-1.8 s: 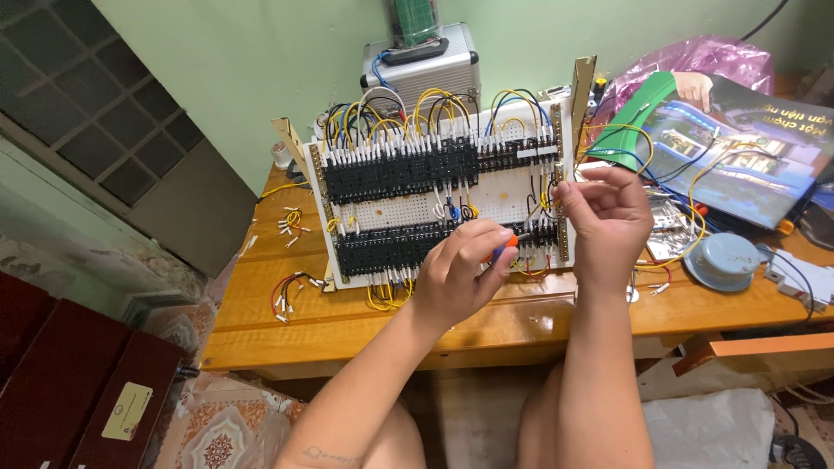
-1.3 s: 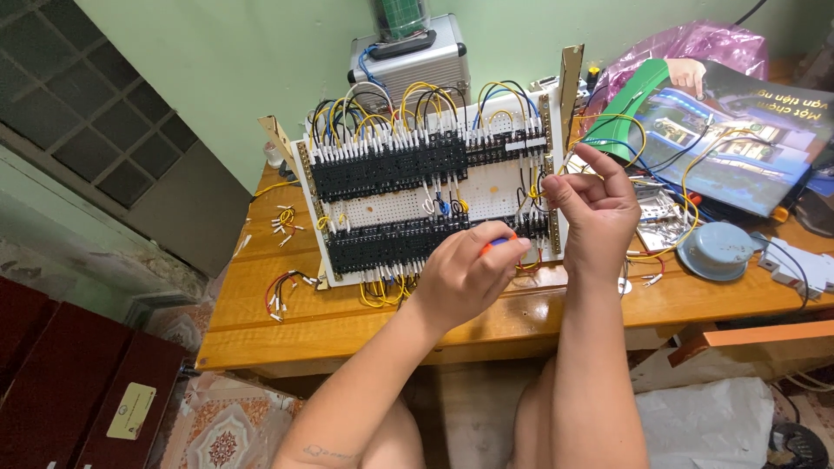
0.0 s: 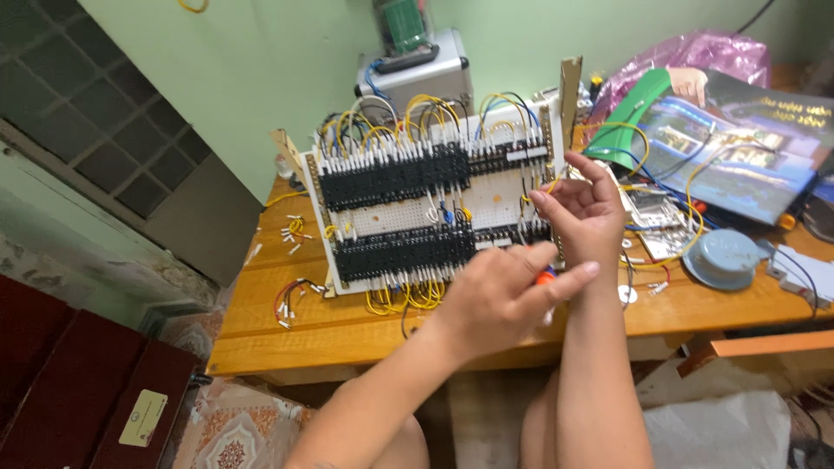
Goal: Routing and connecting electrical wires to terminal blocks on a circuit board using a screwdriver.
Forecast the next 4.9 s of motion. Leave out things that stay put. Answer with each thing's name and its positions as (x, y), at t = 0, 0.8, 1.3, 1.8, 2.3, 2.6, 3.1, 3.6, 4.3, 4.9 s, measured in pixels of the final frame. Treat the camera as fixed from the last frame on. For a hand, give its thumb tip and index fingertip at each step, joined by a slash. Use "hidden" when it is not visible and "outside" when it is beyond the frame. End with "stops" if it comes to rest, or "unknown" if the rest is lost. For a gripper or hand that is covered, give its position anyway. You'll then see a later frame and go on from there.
screwdriver with orange and blue handle: (545, 276) (521, 256) (518, 257) (501, 254) (461, 296) (441, 316) (409, 317) (404, 316) (426, 339) (438, 333)
short yellow wire: (543, 190) (534, 187) (523, 176) (521, 163) (481, 217) (457, 249) (442, 264) (432, 239) (436, 224) (431, 203)
left hand: (547, 285)/(589, 269) (524, 280)/(557, 265) (523, 280)/(560, 254) (534, 272)/(552, 256) (485, 250)/(472, 211) (455, 256)/(452, 250) (419, 256)/(420, 255) (403, 246)/(409, 250) (437, 265)/(440, 280) (418, 266)/(435, 261)
right hand: (533, 195)/(571, 154) (529, 193)/(554, 161) (510, 189)/(528, 153) (535, 169)/(579, 128) (499, 240)/(486, 218) (470, 253)/(450, 236) (463, 278)/(452, 277) (473, 234)/(458, 255) (468, 231)/(463, 215) (477, 229)/(472, 208)

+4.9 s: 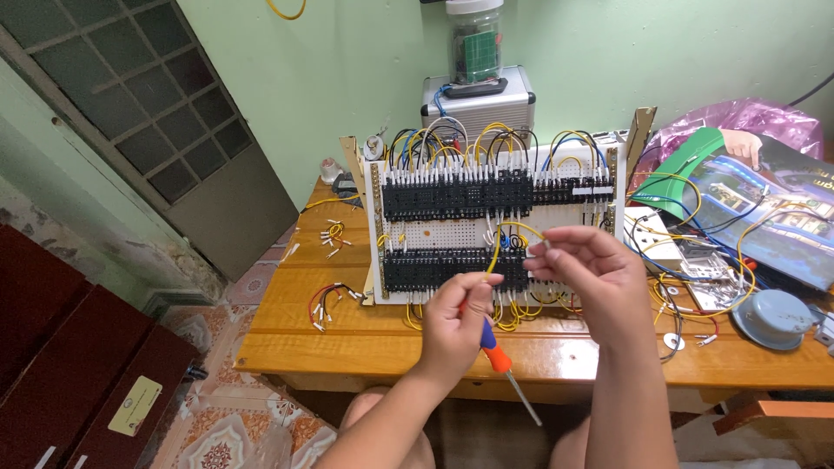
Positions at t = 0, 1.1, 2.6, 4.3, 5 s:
screwdriver with orange and blue handle: (496, 356) (485, 353) (332, 350) (630, 444) (605, 196)
short yellow wire: (503, 225) (501, 244) (341, 288) (345, 282) (345, 282)
short black wire: (584, 237) (584, 237) (584, 237) (606, 213) hidden
left hand: (484, 286)/(499, 283) (482, 283)/(490, 280) (314, 304)/(313, 298) (657, 438)/(692, 391) (630, 203)/(626, 163)
right hand: (546, 257)/(543, 236) (515, 299)/(503, 290) (632, 229)/(633, 230) (570, 223)/(582, 220) (580, 227)/(584, 229)

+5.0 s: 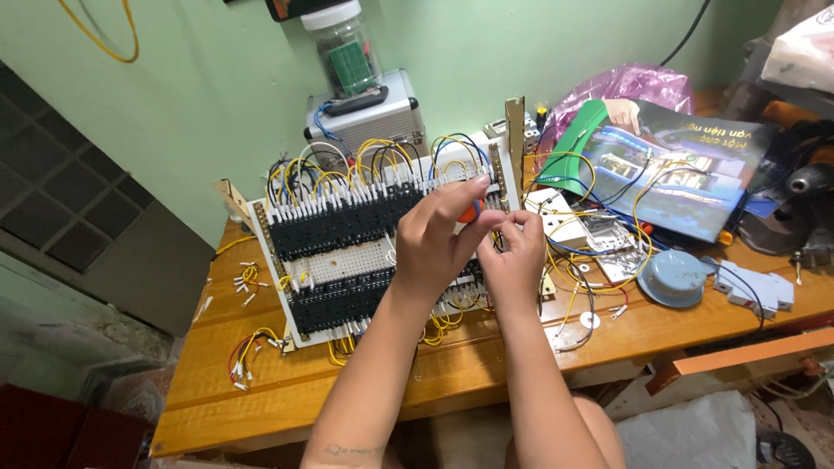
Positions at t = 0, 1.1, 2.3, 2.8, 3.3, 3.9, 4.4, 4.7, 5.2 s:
screwdriver with orange and blue handle: (470, 212) (483, 249) (475, 209) (486, 218) (496, 245) (439, 311) (452, 348) (451, 338) (469, 334)
short black wire: hidden hidden hidden hidden hidden (493, 245) (484, 263) stops
left hand: (498, 213)/(480, 178) (506, 247)/(521, 219) (509, 222)/(507, 196) (512, 242)/(508, 210) (518, 243)/(501, 208) (474, 327)/(450, 296) (478, 388)/(469, 363) (477, 377)/(472, 357) (487, 368)/(494, 367)
right hand: (484, 230)/(488, 231) (484, 230)/(486, 223) (511, 223)/(502, 241) (495, 234)/(502, 240) (496, 242)/(503, 235) (503, 225)/(508, 227) (494, 225)/(508, 229) (502, 220)/(514, 224) (493, 224)/(491, 224)

